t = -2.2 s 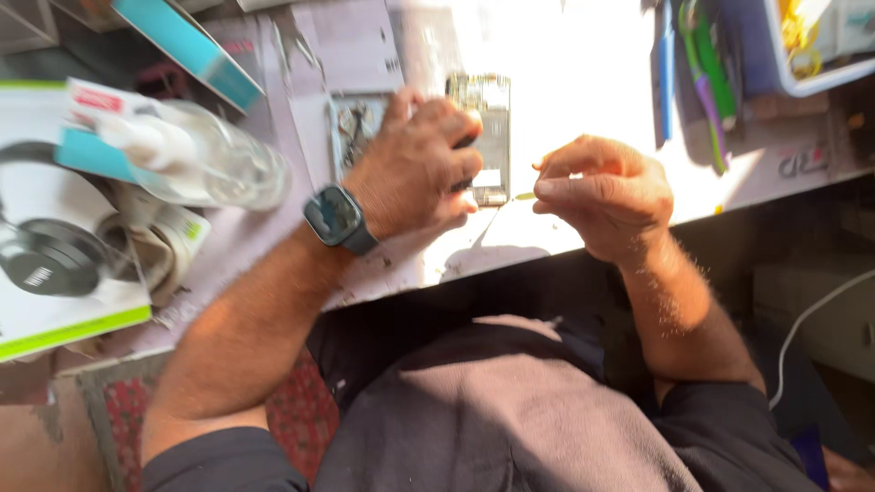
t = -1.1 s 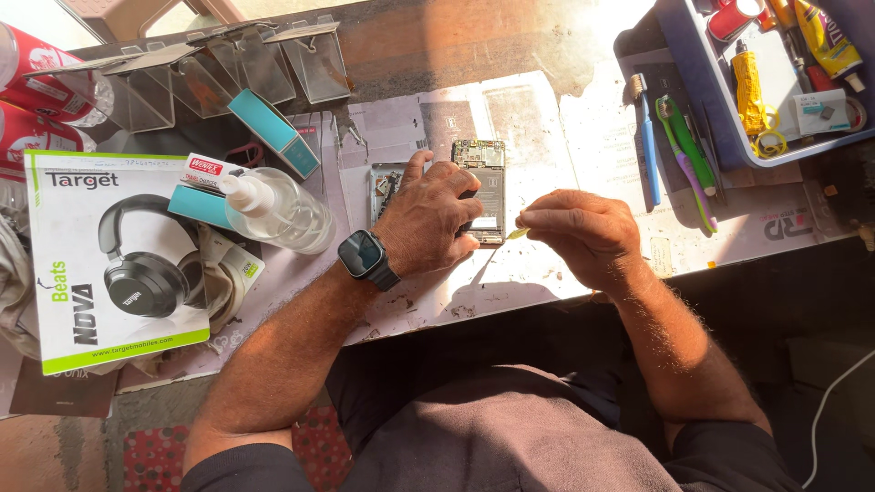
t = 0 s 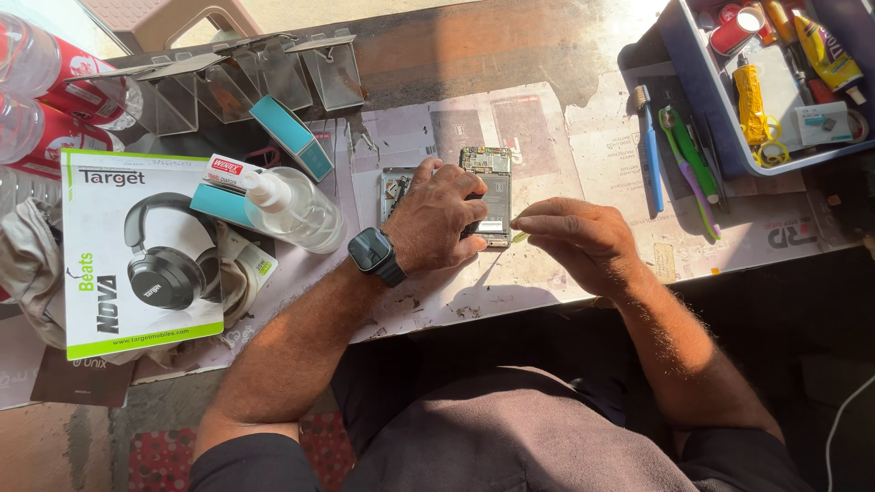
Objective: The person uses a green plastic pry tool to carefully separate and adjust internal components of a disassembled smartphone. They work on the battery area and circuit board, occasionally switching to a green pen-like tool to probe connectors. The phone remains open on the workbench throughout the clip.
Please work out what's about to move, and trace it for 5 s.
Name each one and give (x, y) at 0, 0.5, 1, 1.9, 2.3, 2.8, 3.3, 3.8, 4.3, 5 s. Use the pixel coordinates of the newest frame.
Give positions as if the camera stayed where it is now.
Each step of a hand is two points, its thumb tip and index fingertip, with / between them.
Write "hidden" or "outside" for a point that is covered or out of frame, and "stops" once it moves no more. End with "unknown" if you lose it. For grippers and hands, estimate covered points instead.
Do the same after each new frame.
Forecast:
yellow-green precision screwdriver: (530, 231) (534, 227) (535, 230) (532, 239) (533, 238) (537, 230) (532, 225) (558, 222) (573, 209) (547, 241)
left hand: (482, 252)/(480, 221) (482, 251)/(480, 219) (476, 247)/(475, 215) (477, 255)/(474, 223) (478, 256)/(474, 224) (478, 259)/(484, 228) (492, 252)/(486, 243) (411, 244)/(415, 241) (479, 269)/(474, 235) (471, 250)/(462, 239)
right hand: (527, 244)/(518, 226) (527, 240)/(525, 218) (524, 234)/(527, 223) (521, 251)/(527, 233) (524, 239)/(529, 220) (537, 227)/(540, 209) (539, 224)/(550, 202) (568, 219)/(587, 194) (577, 212)/(592, 194) (562, 241)/(580, 225)

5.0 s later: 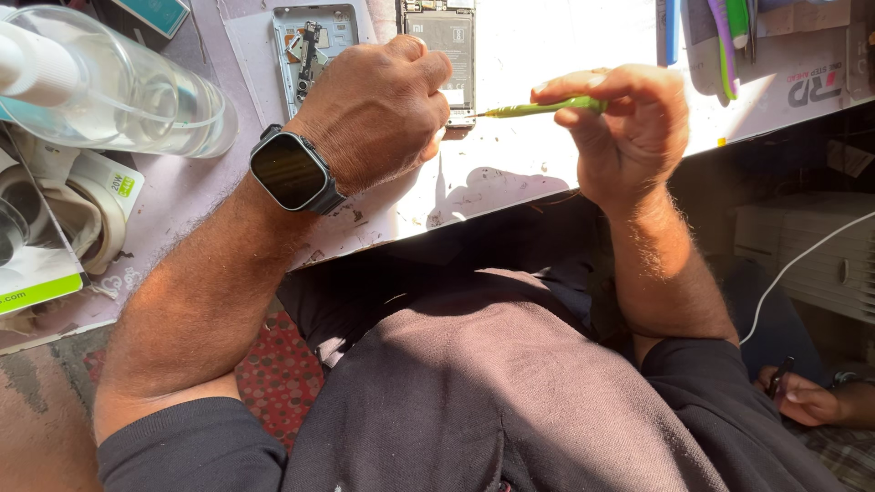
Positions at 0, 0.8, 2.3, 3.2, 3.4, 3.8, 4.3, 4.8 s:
yellow-green precision screwdriver: (544, 108) (546, 82) (588, 51) stops
bright green utility knife: (740, 19) (740, 19) (740, 19) outside outside hidden (658, 66) hidden
left hand: (434, 126)/(421, 110) (435, 122)/(422, 110) (429, 142)/(432, 45) (429, 69)/(417, 18) (428, 74)/(415, 25) (430, 98)/(425, 43) (434, 103)/(428, 47) (442, 131)/(443, 84)
right hand: (570, 108)/(600, 82) (527, 92)/(519, 53) outside (697, 34)/outside (691, 21)/outside (644, 95)/(643, 71) (575, 81)/(548, 89) (643, 134)/(633, 71)

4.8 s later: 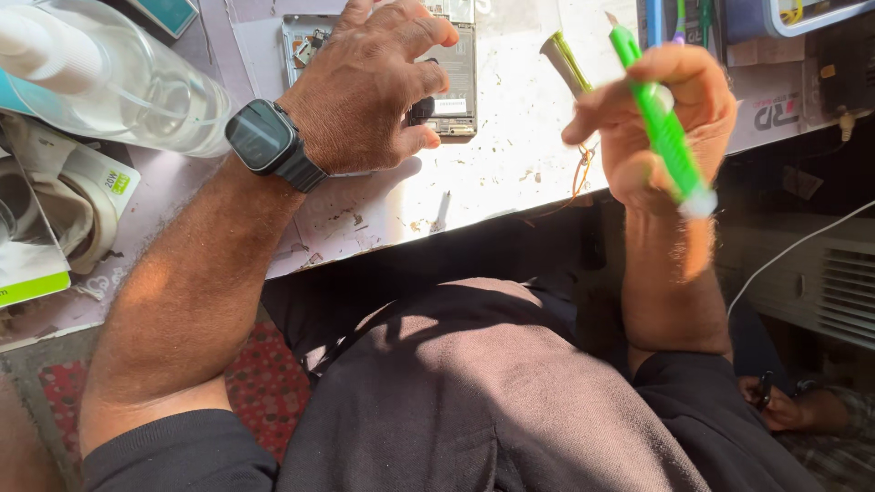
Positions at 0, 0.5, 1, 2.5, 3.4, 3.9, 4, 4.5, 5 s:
bright green utility knife: (660, 120) (549, 99) (555, 70) (531, 30) (611, 32) (580, 87) (581, 93) (580, 111) (611, 124)
small black phone speaker module: (448, 128) (448, 128) (448, 128) (448, 128) (457, 116) (415, 112) (390, 113) (339, 132) (334, 123)
left hand: (435, 139)/(438, 94) (435, 138)/(427, 105) (433, 138)/(429, 102) (434, 132)/(436, 118) (434, 136)/(424, 142) (380, 111)/(368, 133) (358, 115)/(347, 145) (319, 137)/(312, 151) (315, 134)/(302, 157)
right hand: (627, 144)/(617, 84) (503, 123)/(506, 105) (510, 105)/(530, 83) (492, 66)/(504, 50) (561, 70)/(594, 44) (548, 90)/(587, 74) (554, 89)/(594, 73) (537, 97)/(576, 78) (541, 104)/(577, 87)

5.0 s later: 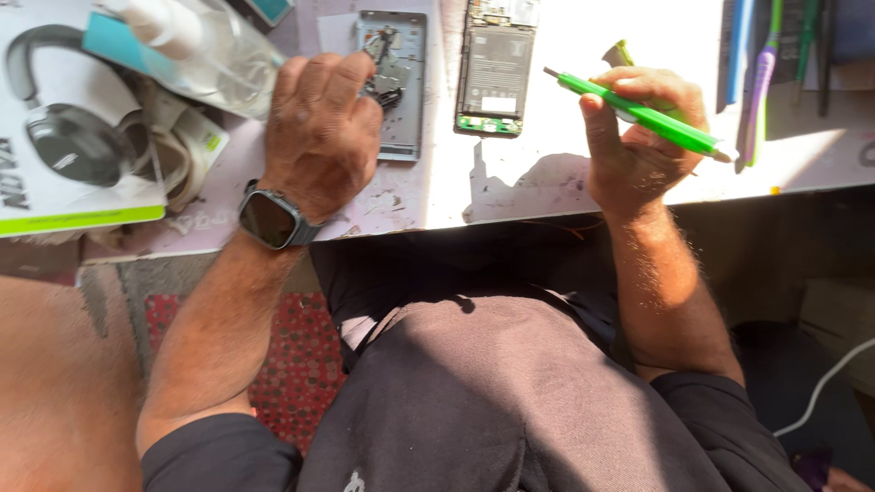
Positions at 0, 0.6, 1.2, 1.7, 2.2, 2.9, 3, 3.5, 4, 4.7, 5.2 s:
opened smartphone with exposed battery: (498, 60) (498, 60) (498, 60) (498, 60) (498, 60) (498, 60) (498, 60) (471, 76) (476, 79) (490, 76) (495, 70)
bright green utility knife: (640, 115) (655, 121) (690, 12) outside outside (584, 88) (583, 88) (557, 85) (545, 96) (598, 194) (539, 211)
small black phone speaker module: (384, 98) hidden hidden (332, 90) stops
left hand: (365, 107)/(351, 128) (465, 83)/(463, 29) (482, 102)/(482, 52) (487, 99)/(478, 67) (483, 109)/(465, 67) (432, 103)/(389, 43) (420, 100)/(377, 42) (467, 108)/(425, 23) (461, 88)/(436, 64) (475, 101)/(464, 54) (481, 97)/(466, 51)
right hand: (590, 98)/(631, 84) (607, 111)/(639, 92) (622, 4)/outside outside outside (550, 103)/(545, 111) (551, 101)/(548, 109) (538, 88)/(518, 91) (527, 107)/(513, 100) (545, 172)/(560, 161) (513, 202)/(523, 199)

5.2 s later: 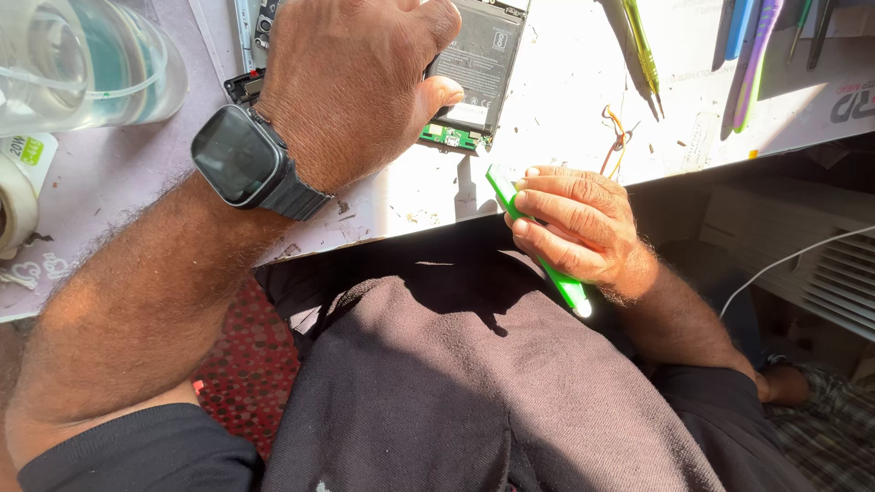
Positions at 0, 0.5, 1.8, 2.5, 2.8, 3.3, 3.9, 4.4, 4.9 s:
bright green utility knife: (536, 235) (531, 231) (517, 224) (526, 226) (520, 226) (519, 224) outside outside outside
left hand: (462, 94)/(441, 34) (458, 99)/(441, 33) (460, 136)/(442, 36) (459, 139)/(444, 32) stops
right hand: (503, 221)/(518, 224) (501, 216)/(513, 219) (494, 212)/(536, 244) (499, 222)/(520, 230) (495, 215)/(535, 241) (497, 213)/(539, 246) (639, 1)/outside outside outside

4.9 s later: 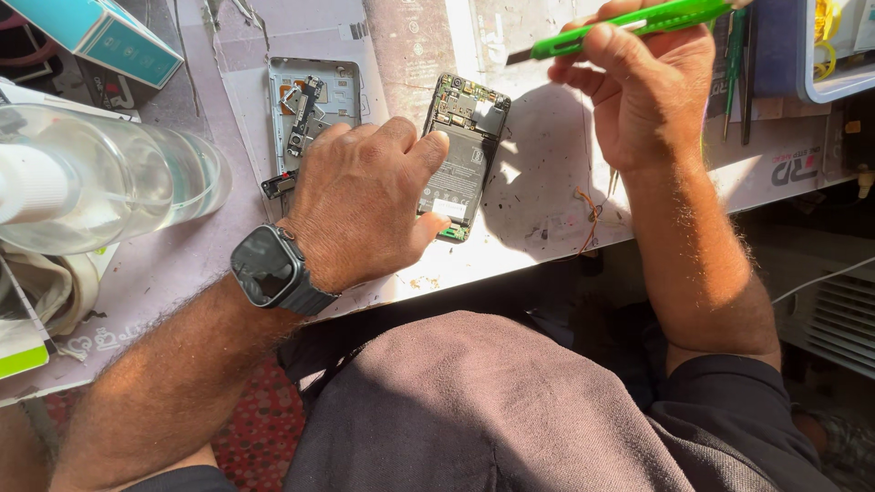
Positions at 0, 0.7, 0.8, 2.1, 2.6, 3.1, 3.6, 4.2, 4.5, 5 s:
bright green utility knife: (632, 25) (556, 48) (557, 46) (574, 41) (570, 46) (592, 39) (584, 48) (574, 49) (569, 142) (561, 287)
left hand: (443, 225)/(438, 146) (445, 210)/(444, 133) (444, 209)/(443, 132) (448, 212)/(446, 130) (450, 214)/(447, 135) (454, 216)/(447, 137) (453, 217)/(446, 138) (452, 218)/(447, 138) (455, 213)/(442, 139) (455, 210)/(422, 154)
right hand: (603, 37)/(608, 24) (525, 66)/(535, 48) (524, 67)/(537, 52) (540, 59)/(551, 57) (539, 58)/(550, 62) (562, 50)/(577, 52) (551, 69)/(568, 63) (553, 57)/(563, 61) (614, 30)/(603, 45) (518, 264)/(523, 259)

